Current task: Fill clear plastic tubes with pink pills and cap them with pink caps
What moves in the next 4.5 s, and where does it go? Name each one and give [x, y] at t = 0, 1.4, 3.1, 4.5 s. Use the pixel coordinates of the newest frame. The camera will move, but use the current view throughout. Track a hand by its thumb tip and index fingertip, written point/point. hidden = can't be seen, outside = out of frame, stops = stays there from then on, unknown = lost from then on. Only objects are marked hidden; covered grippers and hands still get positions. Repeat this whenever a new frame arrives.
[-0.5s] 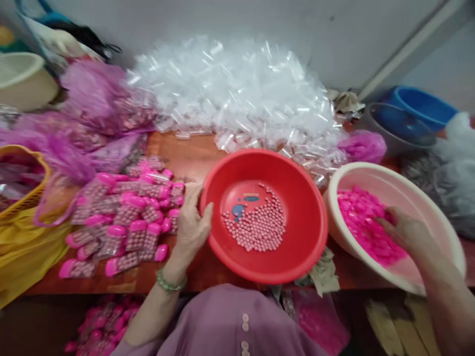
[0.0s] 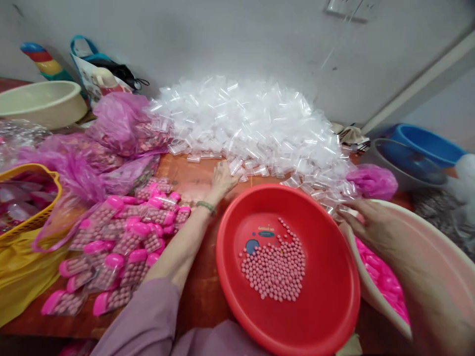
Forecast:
clear plastic tube: hidden [274, 206] [250, 245] [273, 250]
clear plastic tube: hidden [251, 192] [239, 202] hidden
clear plastic tube: hidden [245, 208] [257, 202] [263, 225]
left hand: [239, 174]/[229, 162] [270, 207]/[271, 194] [255, 218]/[257, 210] [285, 264]/[288, 247]

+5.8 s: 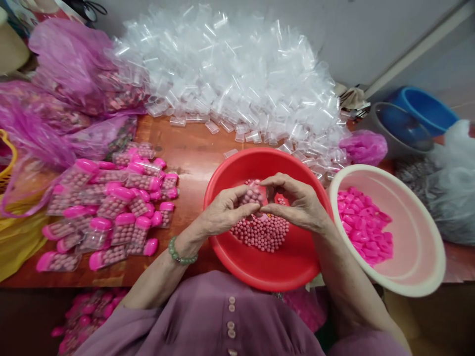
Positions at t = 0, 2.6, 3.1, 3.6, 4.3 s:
clear plastic tube: [253, 194] [253, 208] [249, 206] [238, 202] [241, 203]
pink cap: hidden hidden [269, 209] [264, 201] [259, 210]
left hand: [264, 203]/[263, 198] [278, 218]/[261, 212] [272, 213]/[261, 201] [260, 208]/[249, 199] [269, 211]/[251, 202]
right hand: [260, 211]/[259, 186] [380, 214]/[377, 210] [281, 220]/[274, 211] [264, 204]/[262, 193] [258, 217]/[252, 205]

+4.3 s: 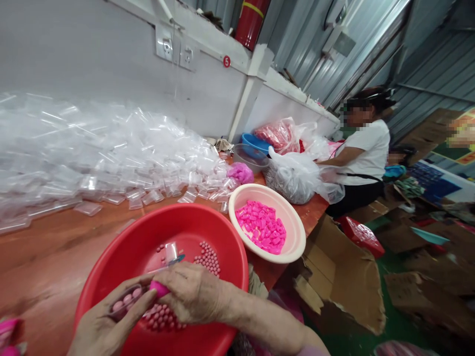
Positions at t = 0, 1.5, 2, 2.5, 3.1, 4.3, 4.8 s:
clear plastic tube: [130, 300] hidden hidden hidden [148, 299] [142, 298] [139, 299]
pink cap: [160, 288] [135, 302] [140, 301] [130, 301] [145, 283] [147, 283] [144, 284]
right hand: [158, 299]/[151, 287] [137, 312]/[129, 297] [143, 308]/[130, 306] [135, 338]/[127, 284] [144, 326]/[132, 276] [151, 276]/[149, 272] [149, 281]/[145, 280]

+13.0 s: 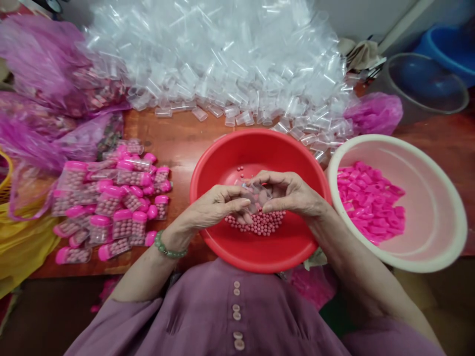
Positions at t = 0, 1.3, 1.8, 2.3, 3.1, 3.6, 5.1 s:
clear plastic tube: [255, 196] [254, 206] [230, 220] [258, 204] [245, 213] [244, 208] [235, 202]
left hand: [255, 202]/[257, 207] [235, 181]/[236, 183] [234, 182]/[237, 180] [252, 197]/[267, 183] [254, 218]/[252, 221] [249, 216]/[260, 203] [248, 213]/[245, 200]
right hand: [260, 210]/[249, 186] [263, 207]/[262, 213] [244, 236]/[232, 235] [257, 218]/[244, 200] [251, 221]/[257, 214] [244, 214]/[240, 201] [338, 196]/[341, 192]

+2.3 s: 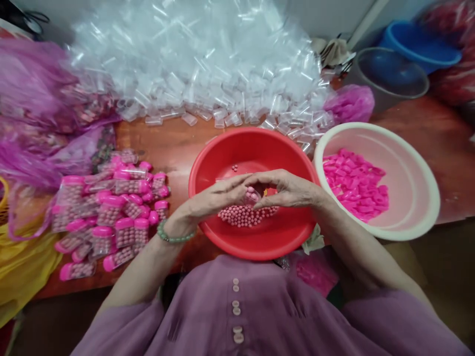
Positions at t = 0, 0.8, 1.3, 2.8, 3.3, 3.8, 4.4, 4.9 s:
clear plastic tube: [252, 195] [242, 205] [240, 200] [231, 196] [233, 194] [230, 193] [226, 184] [219, 184]
pink cap: hidden hidden hidden hidden hidden [372, 165] [252, 191] [244, 184]
left hand: [247, 189]/[259, 175] [250, 208]/[249, 212] [246, 207]/[255, 195] [244, 204]/[241, 194] [247, 198]/[248, 192] [243, 197]/[244, 200] [239, 183]/[242, 184] [234, 184]/[233, 181]
right hand: [253, 208]/[239, 193] [248, 210]/[252, 204] [241, 205]/[236, 195] [327, 182]/[329, 179] unknown

